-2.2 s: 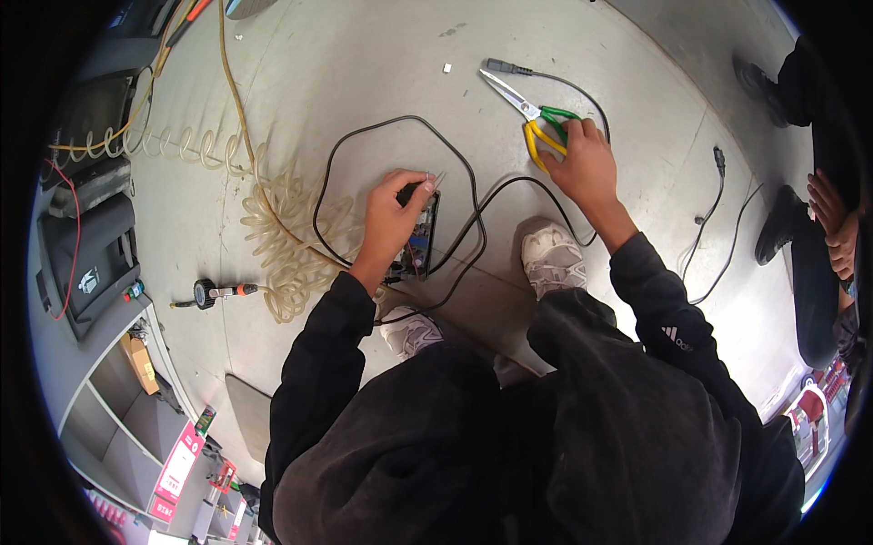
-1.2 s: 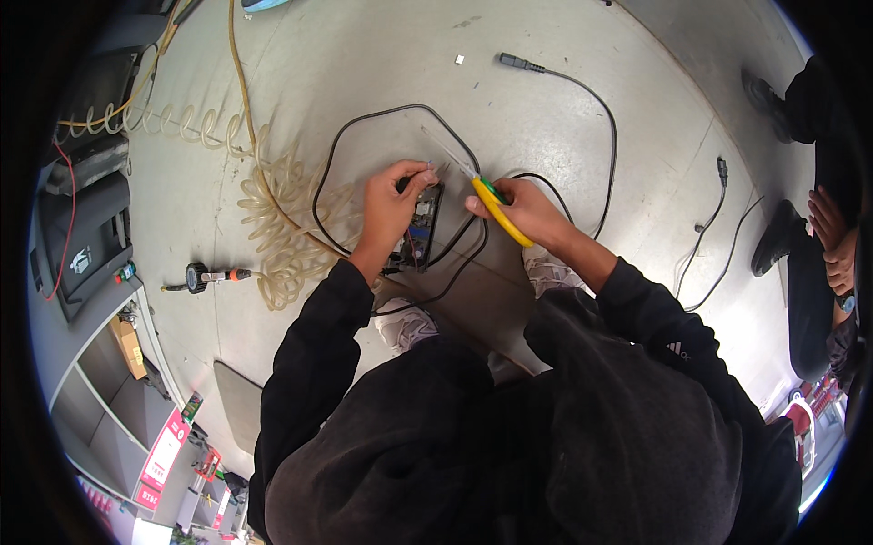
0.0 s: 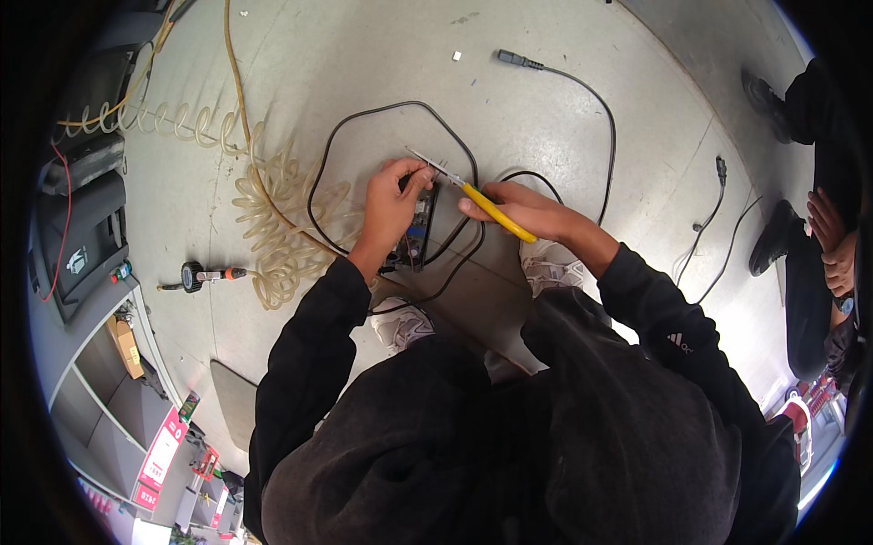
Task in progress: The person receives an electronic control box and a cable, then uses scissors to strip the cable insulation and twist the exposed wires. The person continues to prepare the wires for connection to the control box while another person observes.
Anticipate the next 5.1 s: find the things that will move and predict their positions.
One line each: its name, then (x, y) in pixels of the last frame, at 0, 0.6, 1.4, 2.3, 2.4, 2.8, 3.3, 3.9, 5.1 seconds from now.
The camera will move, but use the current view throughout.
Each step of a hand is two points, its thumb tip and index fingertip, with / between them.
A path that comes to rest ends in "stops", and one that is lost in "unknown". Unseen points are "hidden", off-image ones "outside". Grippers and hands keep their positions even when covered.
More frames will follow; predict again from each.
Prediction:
yellow and green scissors: (467, 188) (467, 190) (461, 200) (509, 145) (519, 139) (533, 133) (535, 125) (530, 125) (536, 121)
long black power cable: (475, 166) (475, 168) (475, 168) (476, 186) (475, 186) (473, 176) (476, 172) (476, 173) (472, 146)
left hand: (428, 171)/(425, 173) (440, 176)/(423, 176) (445, 183)/(414, 186) (432, 191)/(405, 191) (432, 191)/(409, 188) (424, 194)/(416, 190) (430, 186)/(421, 182) (424, 188)/(422, 180) (418, 186)/(417, 189)
right hand: (457, 205)/(490, 220) (459, 196)/(480, 228) (462, 193)/(471, 232) (505, 148)/(505, 185) (517, 141)/(516, 178) (521, 153)/(549, 144) (527, 150)/(558, 141) (535, 146)/(557, 129) (422, 194)/(421, 180)

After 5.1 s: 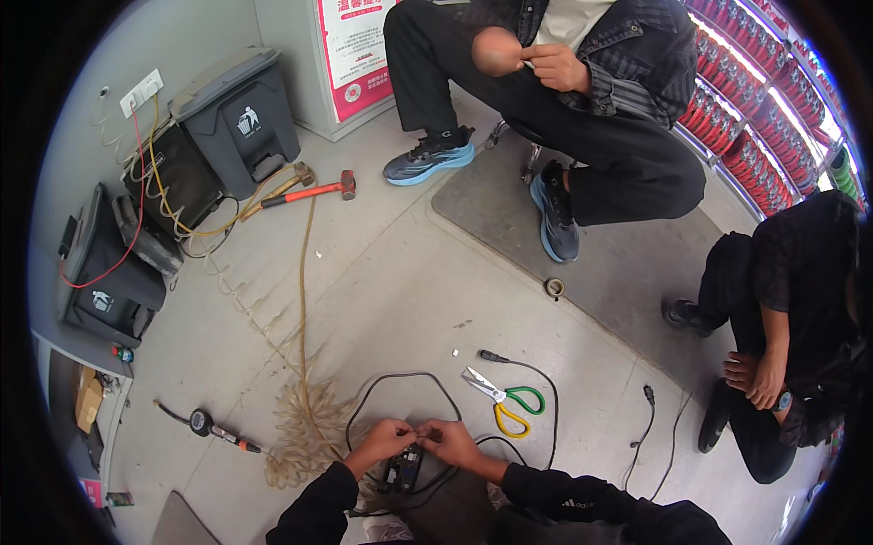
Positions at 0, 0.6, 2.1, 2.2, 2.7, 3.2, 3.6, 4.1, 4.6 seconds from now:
yellow and green scissors: (501, 396) (501, 396) (501, 393) (502, 393) (502, 394) (472, 423) (460, 437) stops
long black power cable: (457, 413) (459, 414) (459, 439) (459, 438) (459, 438) (458, 442) (460, 419) stops
right hand: (419, 441)/(419, 431) (419, 442)/(422, 436) (516, 408)/(521, 394) (517, 413)/(523, 395) (514, 418)/(527, 399) (489, 446)/(499, 429) (474, 460)/(489, 439) stops

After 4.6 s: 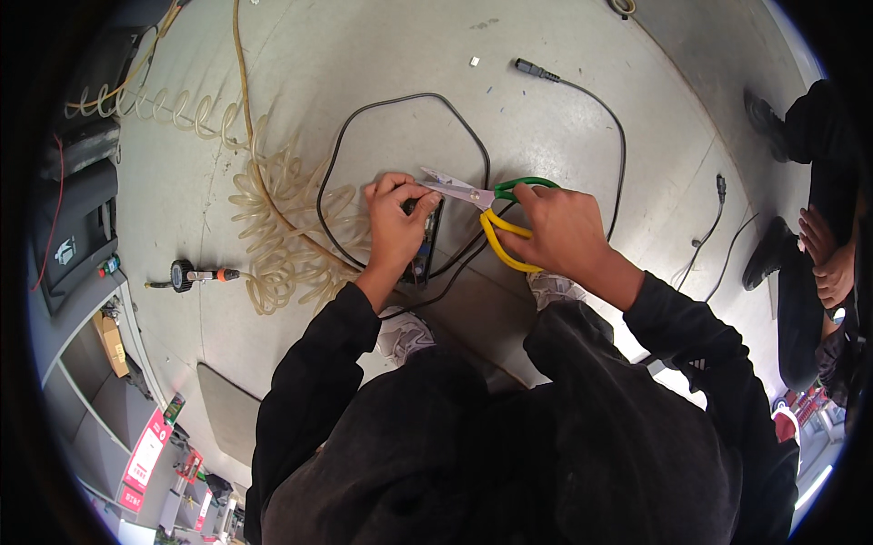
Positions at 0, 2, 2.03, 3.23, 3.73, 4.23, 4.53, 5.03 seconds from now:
yellow and green scissors: (486, 200) (551, 138) (551, 138) (551, 138) (551, 138) (550, 139) (552, 135) (512, 202)
long black power cable: (487, 169) (487, 223) (487, 223) (485, 229) (486, 205) (486, 198) stops
right hand: (504, 229)/(526, 201) (466, 194)/(460, 191) (467, 192)/(461, 189) (453, 196)/(453, 187) (501, 177)/(502, 171) (566, 169)/(581, 148) (566, 162)/(584, 143) (493, 218)/(525, 223)

